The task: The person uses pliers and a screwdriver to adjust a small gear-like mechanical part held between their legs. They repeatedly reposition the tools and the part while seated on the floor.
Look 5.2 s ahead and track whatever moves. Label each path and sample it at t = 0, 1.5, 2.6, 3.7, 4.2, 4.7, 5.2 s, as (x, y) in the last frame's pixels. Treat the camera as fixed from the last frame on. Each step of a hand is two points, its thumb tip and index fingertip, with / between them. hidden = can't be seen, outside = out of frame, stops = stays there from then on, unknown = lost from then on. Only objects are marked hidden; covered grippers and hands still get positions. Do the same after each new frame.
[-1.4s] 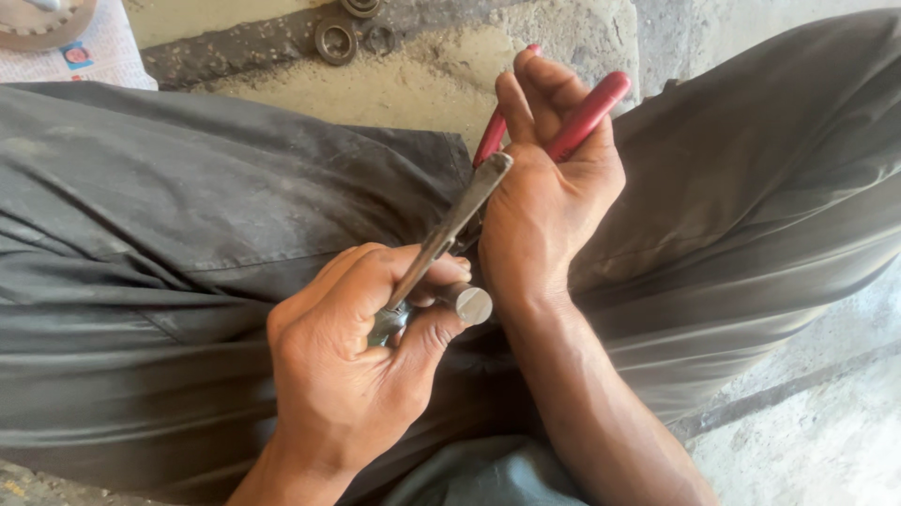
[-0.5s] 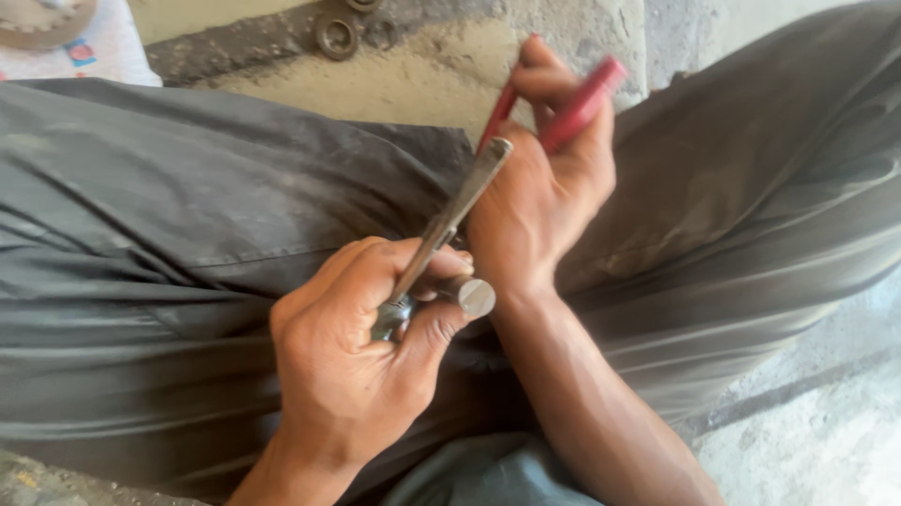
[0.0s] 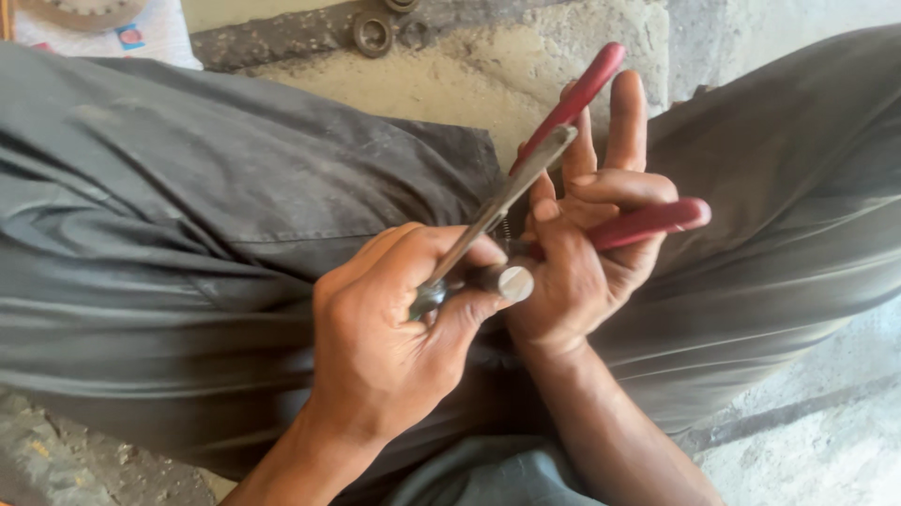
red-handled pliers: (524, 163) (495, 138) (527, 166) (513, 154) (491, 179) (473, 183) (462, 202)
green-handled flat screwdriver: (445, 267) (449, 266) (444, 274) (442, 277) (450, 272) (449, 278) (383, 349)
metal shaft with small gear: (498, 278) (488, 287) (481, 295) (483, 297) (484, 295) (482, 302) (459, 273)
left hand: (520, 284)/(483, 249) (500, 288)/(482, 244) (482, 291)/(483, 253) (481, 296)/(481, 256) (480, 297)/(479, 261) (484, 305)/(480, 263) (432, 389)/(422, 332)
right hand: (544, 202)/(592, 192) (535, 99)/(527, 62) (576, 210)/(606, 169) (563, 162)/(579, 160) (523, 247)/(548, 186) (503, 265)/(509, 67) (493, 286)/(528, 82)

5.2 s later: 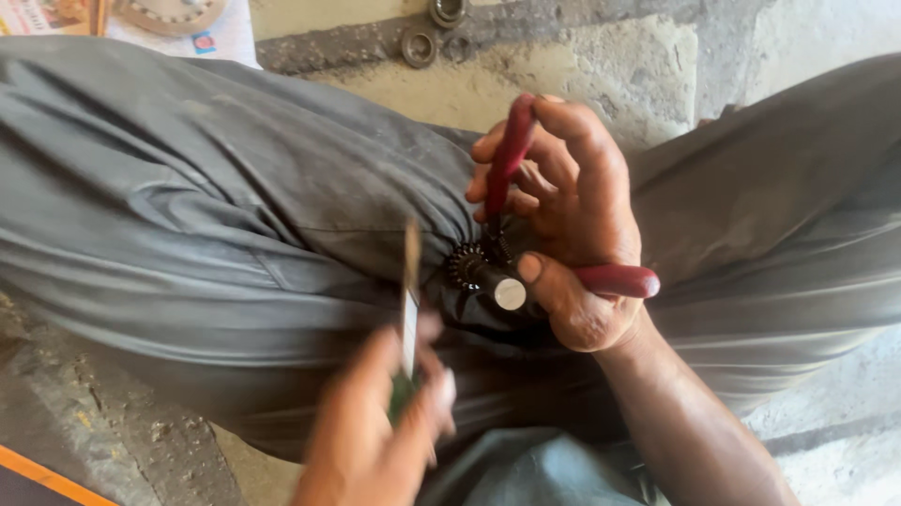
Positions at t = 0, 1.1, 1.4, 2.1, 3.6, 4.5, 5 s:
red-handled pliers: (494, 205) (460, 207) (459, 212) (449, 208) (504, 188) (511, 204) (573, 199)
green-handled flat screwdriver: (408, 344) (447, 345) (439, 337) (410, 340) (415, 334) (461, 251) (470, 241)
left hand: (453, 384)/(445, 331) (448, 404)/(436, 350) (425, 391)/(427, 336) (398, 364)/(408, 374) (415, 344)/(419, 363) (508, 270)/(483, 242) (510, 271)/(498, 247)
right hand: (521, 279)/(556, 103) (501, 251)/(570, 92) (509, 258)/(576, 93) (500, 255)/(550, 98) (532, 214)/(537, 119) (569, 241)/(596, 100) (650, 215)/(725, 87)

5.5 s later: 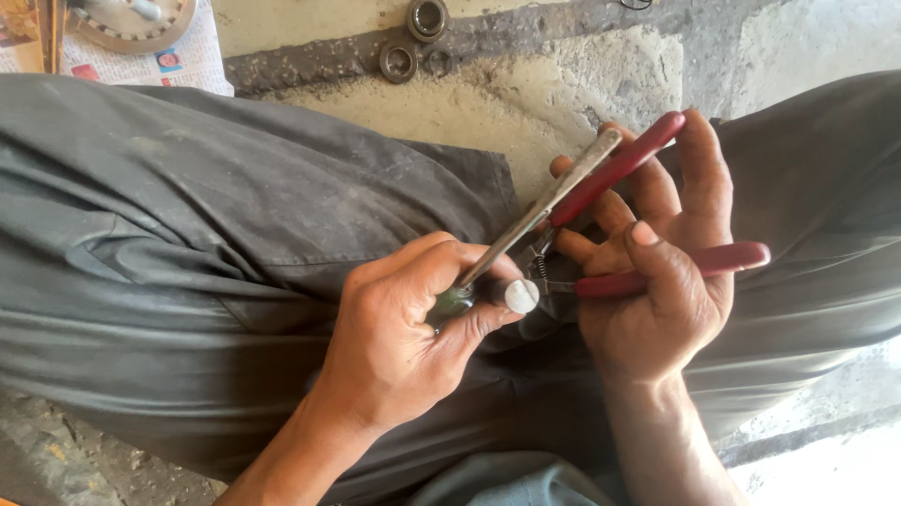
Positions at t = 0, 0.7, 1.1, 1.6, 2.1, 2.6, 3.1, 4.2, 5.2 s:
red-handled pliers: (560, 216) (554, 202) (556, 205) (555, 235) (519, 215) (515, 222) (525, 228) (542, 191) (536, 187)
metal shaft with small gear: (504, 291) (519, 296) (519, 303) (504, 313) (504, 301) (499, 306) (487, 316) (496, 305) (501, 306)
left hand: (526, 302)/(511, 275) (532, 307)/(518, 276) (528, 305)/(518, 272) (515, 310)/(508, 277) (518, 308)/(505, 271) (514, 310)/(503, 277) (509, 320)/(497, 282) (515, 314)/(503, 286) (518, 312)/(503, 282)
right hand: (646, 237)/(689, 125) (634, 190)/(673, 130) (620, 163)/(632, 148) (606, 269)/(641, 253) (576, 241)/(618, 235) (522, 299)/(663, 157) (533, 280)/(634, 152) (611, 210)/(636, 127) (604, 208)/(631, 128)

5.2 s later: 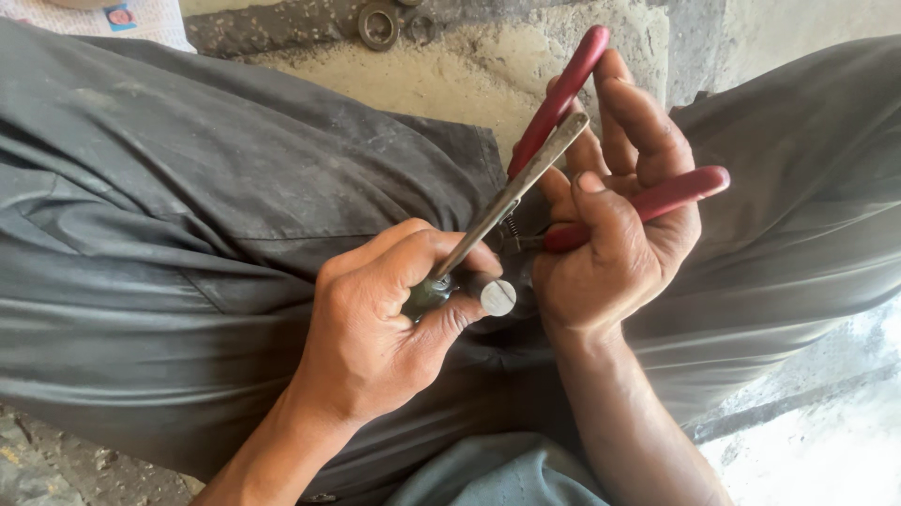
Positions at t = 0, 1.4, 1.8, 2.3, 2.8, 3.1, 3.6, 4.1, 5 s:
red-handled pliers: (520, 163) (495, 185) (492, 209) (413, 230) (426, 227) (425, 223) (416, 200) (418, 188) (403, 178)
green-handled flat screwdriver: (455, 259) (460, 267) (452, 260) (413, 387) (406, 378) (406, 344) (424, 346) (429, 382) (470, 377)
metal shaft with small gear: (481, 288) (485, 298) (465, 297) (398, 284) stops
left hand: (500, 295)/(484, 263) (493, 302)/(485, 265) (473, 291)/(476, 257) (430, 418)/(410, 342) (409, 411)/(395, 363) (409, 410)/(406, 351) (417, 404)/(420, 348) (415, 406)/(428, 370) (445, 394)/(476, 350)
right hand: (591, 185)/(620, 99) (578, 286)/(620, 125) (504, 326)/(566, 230) (467, 303)/(539, 225) (480, 282)/(554, 222) (483, 270)/(554, 209) (465, 219)/(535, 156) (454, 167)/(522, 114) (441, 175)/(500, 114)

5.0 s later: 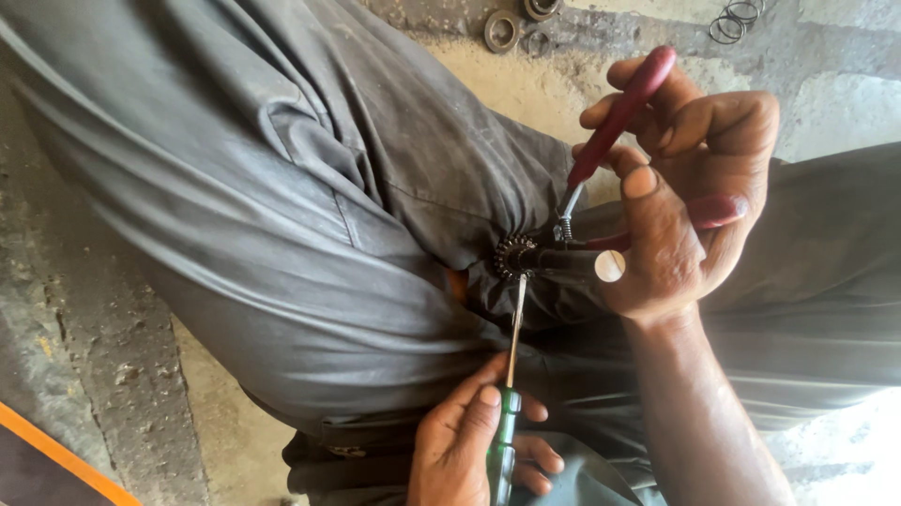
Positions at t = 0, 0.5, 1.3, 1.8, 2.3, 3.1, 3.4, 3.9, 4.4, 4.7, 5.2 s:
red-handled pliers: (580, 174) (576, 181) (602, 203) (599, 208) (643, 199) (686, 207) (683, 208) (664, 189) (687, 177) (694, 191) (707, 190)
green-handled flat screwdriver: (510, 379) (514, 377) (481, 305) (485, 312) (561, 257) (542, 247) (572, 255) (584, 258) (588, 257) (585, 256) (577, 251)
metal shaft with small gear: (560, 261) (560, 261) (560, 261) (560, 261) (625, 256) (592, 259) (619, 267) (632, 270) (630, 273) (621, 269) (609, 267)
left hand: (488, 389)/(515, 357) (498, 393)/(525, 373) (506, 306)/(499, 277) (563, 331)/(520, 303) (612, 274)/(604, 231) (596, 277)/(603, 245) (628, 279)/(627, 248) (637, 277)/(637, 243) (637, 280)/(641, 240) (635, 277)/(638, 240) (624, 278)/(633, 241)
right hand: (638, 179)/(681, 146) (645, 187)/(687, 153) (708, 166)/(750, 142) (692, 202)/(736, 173) (720, 218)/(757, 182) (830, 225)/(848, 188) (818, 220)/(834, 182) (784, 177)/(795, 151) (795, 190)/(791, 151) (790, 267)/(805, 214) (770, 272)/(772, 202)

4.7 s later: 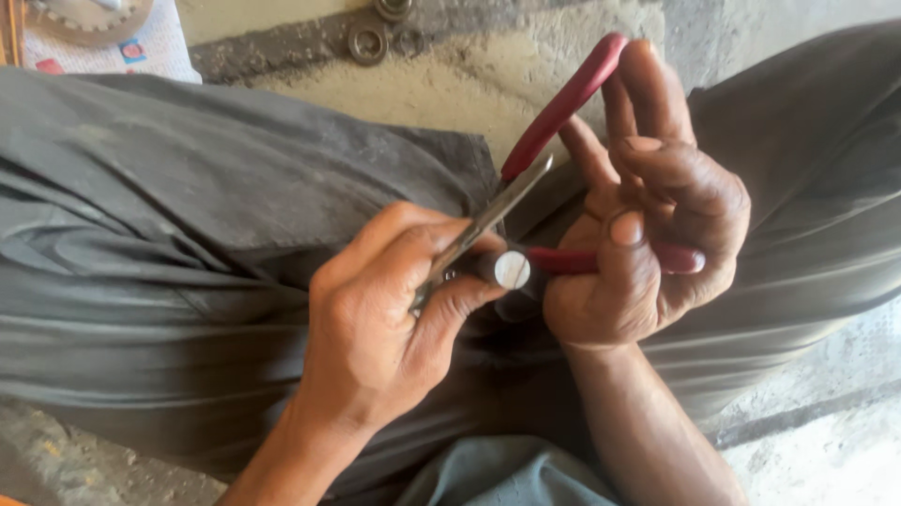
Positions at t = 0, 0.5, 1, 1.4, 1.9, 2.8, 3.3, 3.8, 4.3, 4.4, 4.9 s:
red-handled pliers: (512, 169) (495, 176) (486, 183) (481, 194) (502, 224) (513, 164) (507, 157) (482, 144) (499, 173) (494, 177) (484, 192)
green-handled flat screwdriver: (439, 267) (432, 263) (450, 269) (454, 289) (401, 388) (407, 277) (405, 279) (423, 285) (423, 285) (423, 285) (433, 279)
metal shaft with small gear: (490, 266) (483, 264) (503, 277) (509, 293) (502, 323) (443, 284) (447, 289) (464, 296) (469, 296) (469, 295) (482, 286)
left hand: (505, 271)/(488, 234) (499, 273)/(487, 234) (503, 285)/(494, 242) (498, 310)/(483, 264) (458, 397)/(428, 344) (479, 285)/(450, 268) (483, 291)/(450, 266) (492, 295)/(467, 266) (496, 296)/(467, 262) (500, 293)/(470, 259) (487, 289)/(473, 251)
right hand: (632, 227)/(645, 155) (589, 248)/(575, 164) (548, 274)/(584, 118) (525, 253)/(596, 89) (556, 226)/(596, 101) (629, 147)/(647, 28) (601, 140)/(612, 21) (550, 101)/(543, 55) (533, 238)/(561, 218) (528, 263)/(557, 222) (506, 297)/(587, 98)

